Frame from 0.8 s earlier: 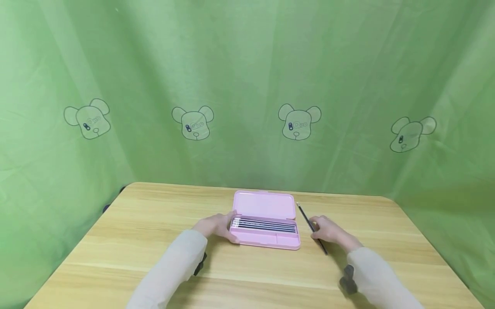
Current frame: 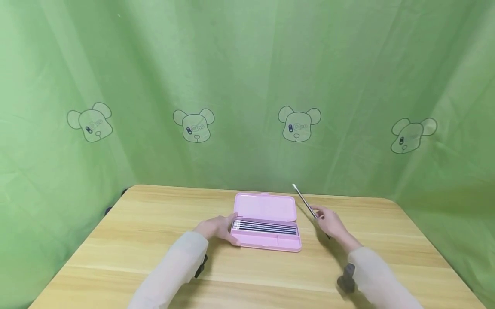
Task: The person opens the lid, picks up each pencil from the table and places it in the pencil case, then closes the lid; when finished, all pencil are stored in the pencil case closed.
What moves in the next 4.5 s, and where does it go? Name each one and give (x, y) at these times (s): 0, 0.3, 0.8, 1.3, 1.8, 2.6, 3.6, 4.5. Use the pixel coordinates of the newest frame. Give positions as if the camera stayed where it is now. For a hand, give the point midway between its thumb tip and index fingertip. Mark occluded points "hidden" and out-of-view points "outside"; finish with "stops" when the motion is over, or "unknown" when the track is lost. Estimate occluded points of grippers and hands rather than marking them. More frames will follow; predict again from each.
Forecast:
dark pencil with white tip: (311, 210) (280, 216) (263, 223) (262, 224) (262, 225) hidden hidden hidden
right hand: (324, 214) (303, 219) (286, 224) (283, 223) (282, 223) (304, 216) (308, 205) (310, 219)

